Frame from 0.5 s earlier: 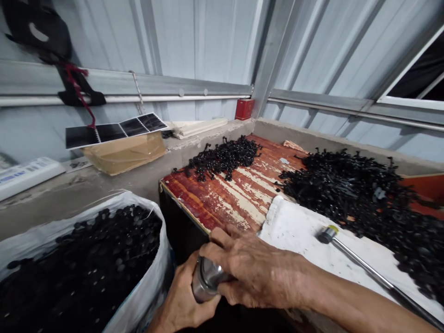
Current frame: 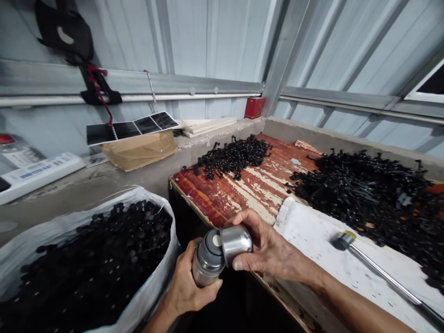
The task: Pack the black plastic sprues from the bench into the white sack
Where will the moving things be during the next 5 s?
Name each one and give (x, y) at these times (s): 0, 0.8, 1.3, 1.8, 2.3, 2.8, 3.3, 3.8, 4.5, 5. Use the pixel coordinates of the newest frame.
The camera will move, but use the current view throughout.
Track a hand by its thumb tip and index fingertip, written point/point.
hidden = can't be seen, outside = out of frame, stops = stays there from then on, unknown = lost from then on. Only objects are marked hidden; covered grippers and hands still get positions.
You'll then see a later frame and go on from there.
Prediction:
stainless steel thermos flask: (207, 265) (204, 255) (213, 245) (210, 244) (208, 240) (209, 232) (208, 222) (209, 219) (208, 215) (207, 214)
steel thermos cup lid: (236, 243) (244, 215) (243, 219) stops
left hand: (214, 274)/(209, 244) (213, 259)/(204, 239) (223, 255)/(211, 237) (224, 252)/(210, 236) (220, 247)/(210, 228) (217, 241)/(210, 224) (214, 229)/(211, 216) (217, 230)/(213, 212) (215, 226)/(211, 208) (214, 225)/(210, 205)
right hand: (235, 267)/(238, 229) (239, 230)/(242, 203) (267, 204)/(264, 193) (289, 190)/(275, 181) (279, 199)/(264, 188) (274, 199)/(262, 188) (279, 196)/(264, 179) (283, 194)/(266, 175) stops

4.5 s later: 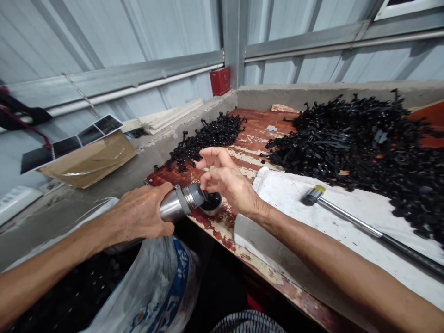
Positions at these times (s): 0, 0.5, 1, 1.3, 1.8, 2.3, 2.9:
stainless steel thermos flask: (160, 212) (160, 211) (160, 212) (163, 209) (155, 200) (170, 178) (170, 178)
left hand: (168, 221)/(166, 203) (167, 220)/(166, 200) (167, 220)/(165, 204) (174, 214)/(163, 200) (169, 203)/(156, 182) (182, 181)/(167, 168) (181, 180)/(168, 169)
right hand: (211, 174)/(201, 156) (211, 174)/(201, 155) (210, 177)/(200, 157) (209, 173)/(203, 151) (214, 222)/(206, 188) (207, 222)/(204, 195) (196, 223)/(195, 193)

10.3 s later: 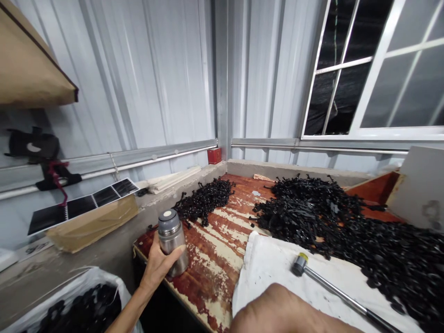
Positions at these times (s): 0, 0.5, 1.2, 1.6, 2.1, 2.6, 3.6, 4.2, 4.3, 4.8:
stainless steel thermos flask: (172, 244) (173, 244) (173, 243) (173, 245) (173, 267) (169, 279) (168, 270) (169, 263) stops
steel thermos cup lid: hidden (229, 323) (204, 274) (207, 270) stops
left hand: (182, 243)/(169, 231) (182, 243)/(172, 231) (183, 245)/(171, 230) (182, 248)/(171, 233) (177, 275)/(175, 250) (171, 284)/(174, 265) (165, 279)/(169, 264) (167, 271)/(173, 258) stops

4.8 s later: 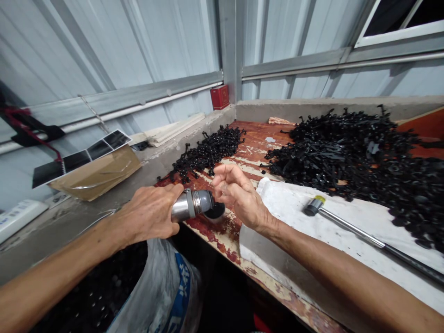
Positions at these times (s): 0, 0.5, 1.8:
stainless steel thermos flask: (172, 210) (174, 212) (181, 188)
left hand: (171, 216)/(175, 204) (171, 221)/(173, 208) (191, 190)/(178, 178)
right hand: (223, 189)/(216, 173) (222, 190)/(215, 174) (213, 226)/(212, 203)

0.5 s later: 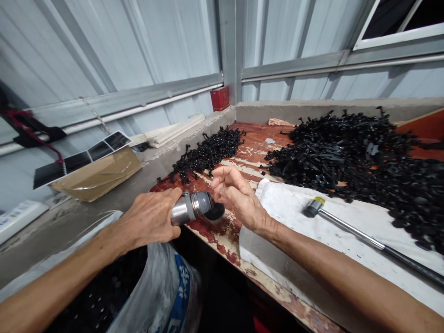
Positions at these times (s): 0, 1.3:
stainless steel thermos flask: (173, 214) (181, 190)
left hand: (171, 222)/(173, 210) (191, 191)/(178, 180)
right hand: (222, 191)/(214, 176) (212, 227)/(211, 205)

